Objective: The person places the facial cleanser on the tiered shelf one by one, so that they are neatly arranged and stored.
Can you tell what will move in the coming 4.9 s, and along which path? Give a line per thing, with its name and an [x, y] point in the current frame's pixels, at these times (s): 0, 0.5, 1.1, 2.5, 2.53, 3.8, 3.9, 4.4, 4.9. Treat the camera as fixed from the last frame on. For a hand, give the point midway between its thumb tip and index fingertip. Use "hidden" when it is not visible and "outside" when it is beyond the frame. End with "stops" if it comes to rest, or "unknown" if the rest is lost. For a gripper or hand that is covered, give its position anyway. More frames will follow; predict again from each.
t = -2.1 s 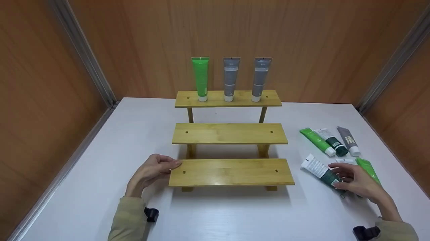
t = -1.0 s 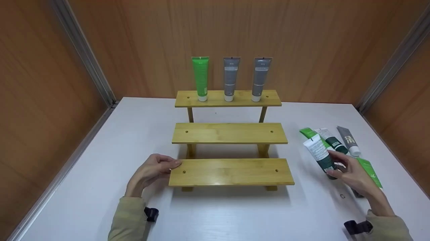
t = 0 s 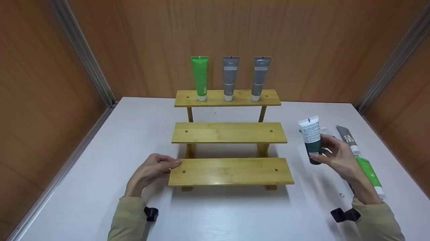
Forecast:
white and dark green cleanser tube: [312, 140] [305, 133] [290, 123] [242, 109] [240, 109] [206, 110] [204, 110] [201, 112] [201, 114]
right hand: [310, 145] [300, 138] [285, 128] [236, 114] [235, 114] [201, 115] [200, 115] [197, 118] [198, 119]

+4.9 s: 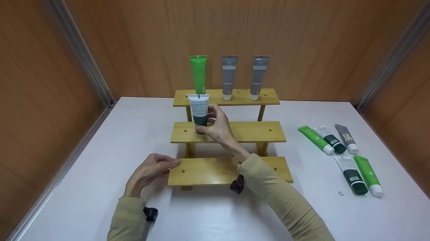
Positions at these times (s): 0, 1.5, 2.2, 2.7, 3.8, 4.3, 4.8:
bright green cleanser tube: [316, 139] [315, 138] [314, 142] [312, 152] [311, 156] [311, 154] [312, 149]
right hand: [197, 118] [314, 141] [314, 147] [314, 153] [309, 156] [310, 153] [310, 148]

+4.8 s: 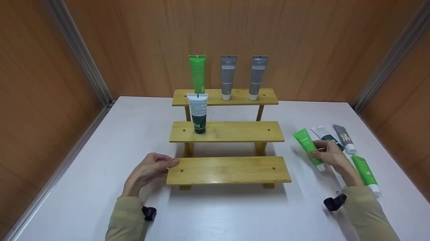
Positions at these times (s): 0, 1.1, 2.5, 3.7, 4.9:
bright green cleanser tube: [310, 149] [308, 142] [288, 127] [261, 114] [236, 112]
right hand: [308, 148] [305, 140] [284, 126] [256, 113] [231, 111]

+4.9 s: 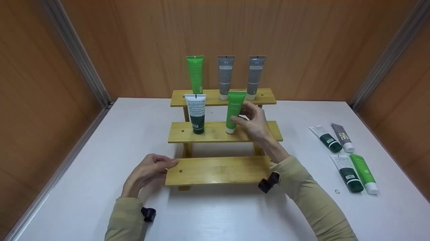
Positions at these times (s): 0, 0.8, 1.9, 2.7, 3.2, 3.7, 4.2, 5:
white and dark green cleanser tube: [347, 173] [347, 173] [347, 173] [347, 174] [333, 172] [322, 170] [320, 168] [319, 165]
right hand: [229, 111] [224, 111] [268, 127] [334, 170] [322, 171] [315, 167] [319, 170] [319, 167]

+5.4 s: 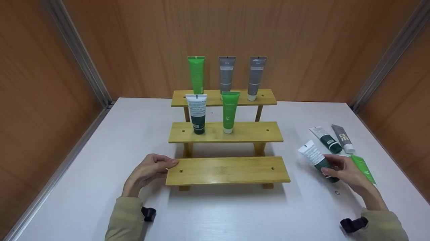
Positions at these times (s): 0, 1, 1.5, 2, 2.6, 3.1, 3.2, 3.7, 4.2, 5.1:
white and dark green cleanser tube: [318, 161] [314, 149] [307, 143] [299, 136] [292, 128] [284, 122] [282, 121] [273, 117] [266, 116] [260, 113]
right hand: [318, 164] [313, 152] [306, 145] [296, 139] [287, 130] [278, 125] [276, 124] [267, 120] [261, 117] [256, 115]

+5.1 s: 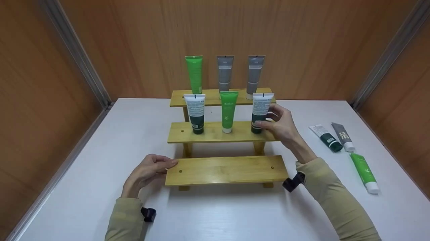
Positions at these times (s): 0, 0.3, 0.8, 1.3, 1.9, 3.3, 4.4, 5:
white and dark green cleanser tube: [326, 137] [326, 137] [326, 137] [326, 137] [324, 137] [324, 154] [320, 150] [317, 142]
right hand: [255, 115] [255, 115] [266, 117] [311, 131] [319, 141] [322, 149] [318, 146] [314, 140]

